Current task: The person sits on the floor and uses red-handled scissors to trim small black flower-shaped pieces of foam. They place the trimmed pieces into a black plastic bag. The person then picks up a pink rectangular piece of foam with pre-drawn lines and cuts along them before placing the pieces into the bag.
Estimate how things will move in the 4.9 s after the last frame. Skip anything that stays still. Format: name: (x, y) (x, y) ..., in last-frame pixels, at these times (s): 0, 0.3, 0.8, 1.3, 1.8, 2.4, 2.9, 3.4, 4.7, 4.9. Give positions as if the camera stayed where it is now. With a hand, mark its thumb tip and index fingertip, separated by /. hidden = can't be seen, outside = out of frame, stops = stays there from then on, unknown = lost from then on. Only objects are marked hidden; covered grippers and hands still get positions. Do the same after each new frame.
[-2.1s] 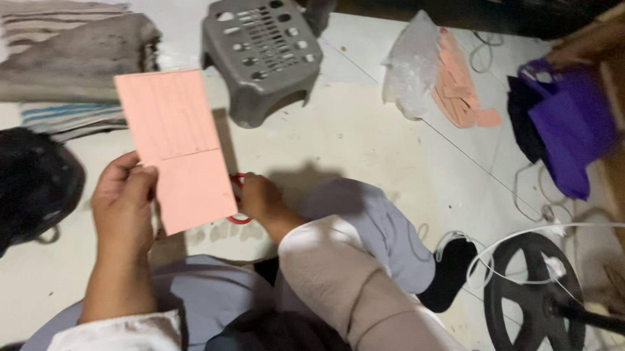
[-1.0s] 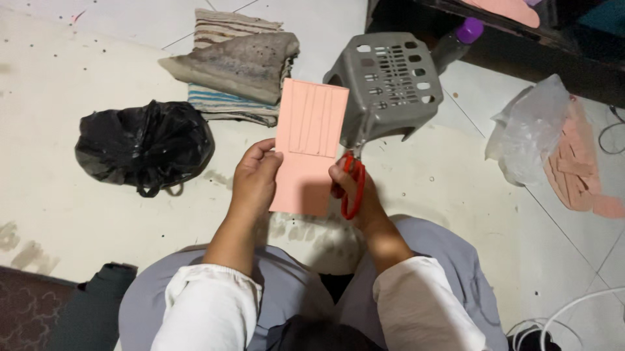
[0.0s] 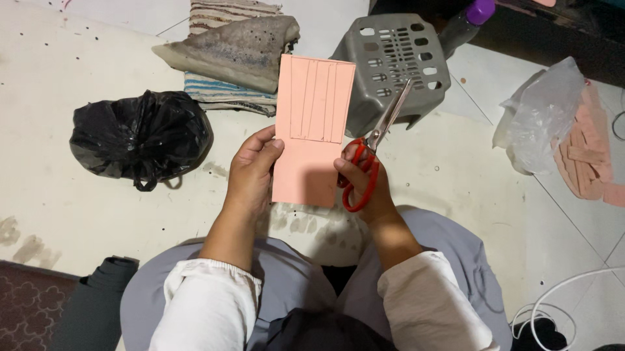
pink rectangular foam piece with drawn lines: (311, 131) (316, 129) (316, 130) (315, 132) (312, 134) (299, 139) (297, 141) (297, 149) (308, 143) (309, 142)
red-handled scissors: (369, 148) (372, 147) (372, 147) (372, 146) (372, 145) (353, 160) (332, 155) (329, 155) (356, 148) (356, 149)
left hand: (279, 143)/(284, 128) (282, 143)/(286, 128) (283, 143)/(286, 129) (285, 145)/(286, 131) (283, 147)/(289, 138) (285, 170)/(285, 164) (283, 176)/(279, 163) (279, 181)/(280, 169) (292, 171)/(290, 152) (292, 169)/(291, 152)
right hand: (340, 163)/(349, 161) (340, 159)/(352, 157) (340, 159)/(352, 157) (340, 158)/(351, 155) (341, 160)/(352, 157) (329, 165)/(339, 162) (320, 164)/(330, 140) (319, 167)/(329, 140) (335, 164)/(343, 158) (336, 163)/(344, 157)

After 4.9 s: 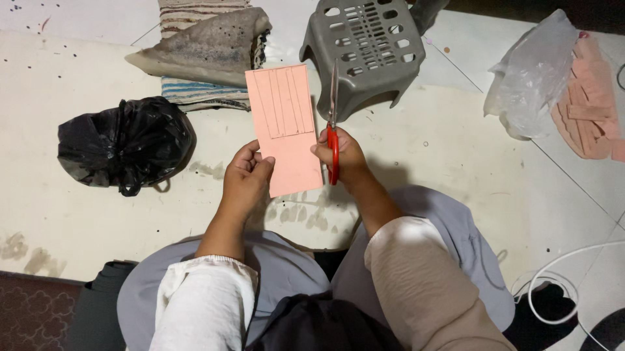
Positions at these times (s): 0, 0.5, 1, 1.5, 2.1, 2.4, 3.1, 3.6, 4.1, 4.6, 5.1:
pink rectangular foam piece with drawn lines: (285, 131) (282, 126) (278, 109) (308, 109) (280, 134) (286, 137) (290, 127) (293, 119) (473, 85) (514, 128) (512, 133)
red-handled scissors: (332, 132) (331, 124) (346, 124) (369, 137) (331, 188) (339, 184) (329, 157) (322, 146) (478, 133) (494, 136) (293, 187)
black plastic bag: (126, 143) (126, 143) (126, 143) (126, 143) (126, 143) (126, 143) (126, 143) (126, 143) (126, 143) (126, 143) (147, 131)
left hand: (272, 159)/(270, 142) (269, 153)/(266, 138) (251, 146)/(251, 130) (263, 149)/(262, 132) (276, 156)/(281, 140) (280, 159)/(286, 144) (278, 146)/(283, 131) (273, 136)/(278, 127) (259, 135)/(261, 129) (255, 133)/(250, 125) (168, 153)/(124, 146)
right hand: (314, 148)/(322, 142) (314, 148)/(322, 141) (317, 141)/(326, 135) (333, 142)/(342, 133) (313, 172)/(322, 164) (316, 167)/(326, 157) (321, 161)/(330, 153) (324, 156)/(331, 148) (455, 120)/(463, 123) (474, 119)/(475, 119) (314, 175)/(314, 167)

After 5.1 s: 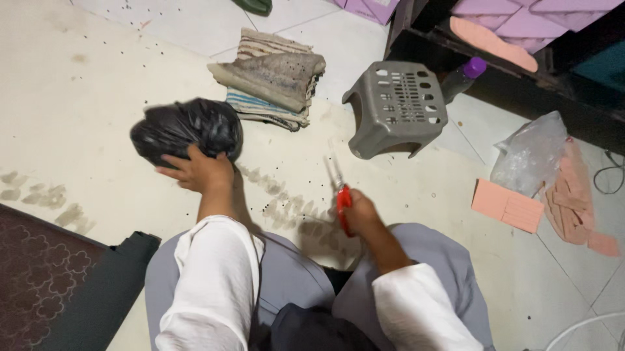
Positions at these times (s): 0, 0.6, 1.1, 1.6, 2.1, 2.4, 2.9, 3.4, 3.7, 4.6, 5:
red-handled scissors: (342, 195) (334, 193) (327, 195) (318, 187) (323, 170) stops
black plastic bag: (187, 131) (273, 164) (273, 169) (273, 170) (275, 161) (286, 167) (298, 177) (302, 177) (296, 174) (308, 200) (303, 223)
left hand: (221, 150)/(187, 135) (276, 176)/(266, 159) (273, 177)/(263, 153) (255, 161)/(251, 138) (276, 162)/(277, 155) (246, 145)/(248, 133) (276, 155)/(272, 148) (270, 153)/(265, 150) (298, 183)/(292, 184) (241, 207)/(236, 175) (233, 256)/(229, 218)
right hand: (336, 200)/(336, 193) (335, 212)/(342, 197) (332, 214)/(339, 200) (317, 204)/(323, 190) (290, 183)/(295, 164) (332, 172)/(330, 164) (321, 177)/(338, 183) (357, 175)/(353, 163) (338, 172)/(346, 174) (380, 197)/(371, 165) (365, 254)/(363, 205)

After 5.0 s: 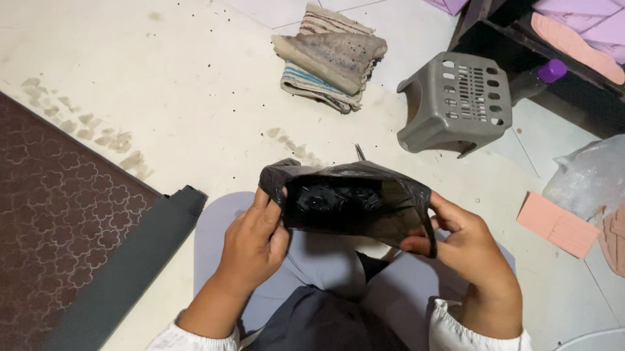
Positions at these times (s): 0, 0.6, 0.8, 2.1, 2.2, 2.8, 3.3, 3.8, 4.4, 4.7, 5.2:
black plastic bag: (347, 205) (352, 204) (348, 198) (364, 197) (368, 205) (367, 201) (364, 209) (360, 199) (362, 202) (363, 200) (358, 199)
left hand: (279, 224)/(283, 187) (271, 192)/(278, 178) (256, 161)/(253, 147) (376, 222)/(410, 205) (371, 225)/(408, 207) (370, 196)/(396, 183) (366, 186)/(385, 174) (365, 178)/(380, 170) (364, 185)/(377, 171) (370, 193)/(380, 178) (357, 180)/(359, 164)
right hand: (406, 245)/(410, 197) (426, 205)/(423, 194) (423, 207)/(421, 196) (397, 178)/(388, 169) (388, 175)/(385, 171) (403, 168)/(392, 174) (384, 175)/(384, 163) (384, 175)/(378, 162) (385, 163)/(377, 166) (375, 166)/(376, 163) (364, 189)/(359, 179)

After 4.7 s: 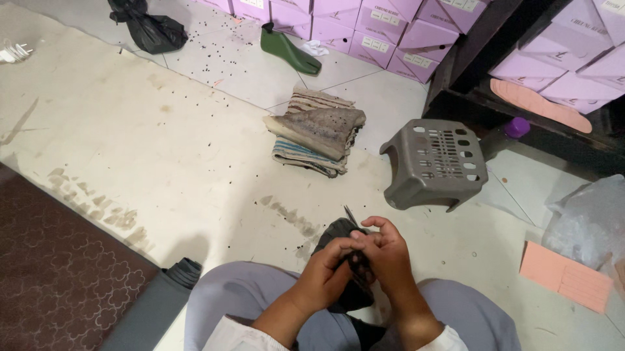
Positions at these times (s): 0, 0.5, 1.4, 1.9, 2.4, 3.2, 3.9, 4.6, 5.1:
black plastic bag: (348, 268) (342, 268) (339, 265) (334, 247) (331, 244) (317, 218) (300, 206) (297, 213) (297, 203)
left hand: (352, 262)/(360, 247) (339, 249)/(340, 233) (319, 223)/(329, 224) (292, 215)/(299, 218) (338, 263)/(339, 231) (311, 214)/(303, 204) (297, 204)/(287, 198) (315, 226)/(281, 211) unknown
right hand: (358, 233)/(360, 229) (348, 257)/(343, 247) (365, 243)/(361, 243) (391, 238)/(385, 247) (383, 234)/(371, 229) (358, 270)/(377, 247) (350, 269)/(372, 241) (349, 265)/(364, 239) (303, 291)/(350, 237)

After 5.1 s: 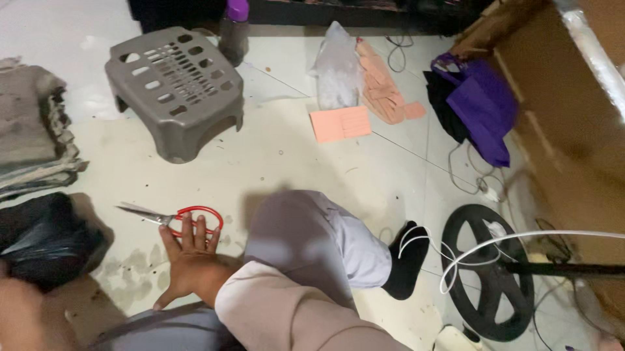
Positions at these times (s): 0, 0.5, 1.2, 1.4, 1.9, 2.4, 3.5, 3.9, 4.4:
black plastic bag: (55, 235) (44, 224) (0, 225) outside (12, 225) (3, 226) (74, 224) (81, 224) (89, 230)
right hand: (151, 313)/(161, 218) (151, 312)/(158, 223) (156, 309)/(163, 223) (156, 309)/(163, 223) (156, 310)/(162, 224) (156, 310)/(162, 223) (168, 285)/(172, 208) (168, 281)/(170, 206) (165, 249)/(162, 201)

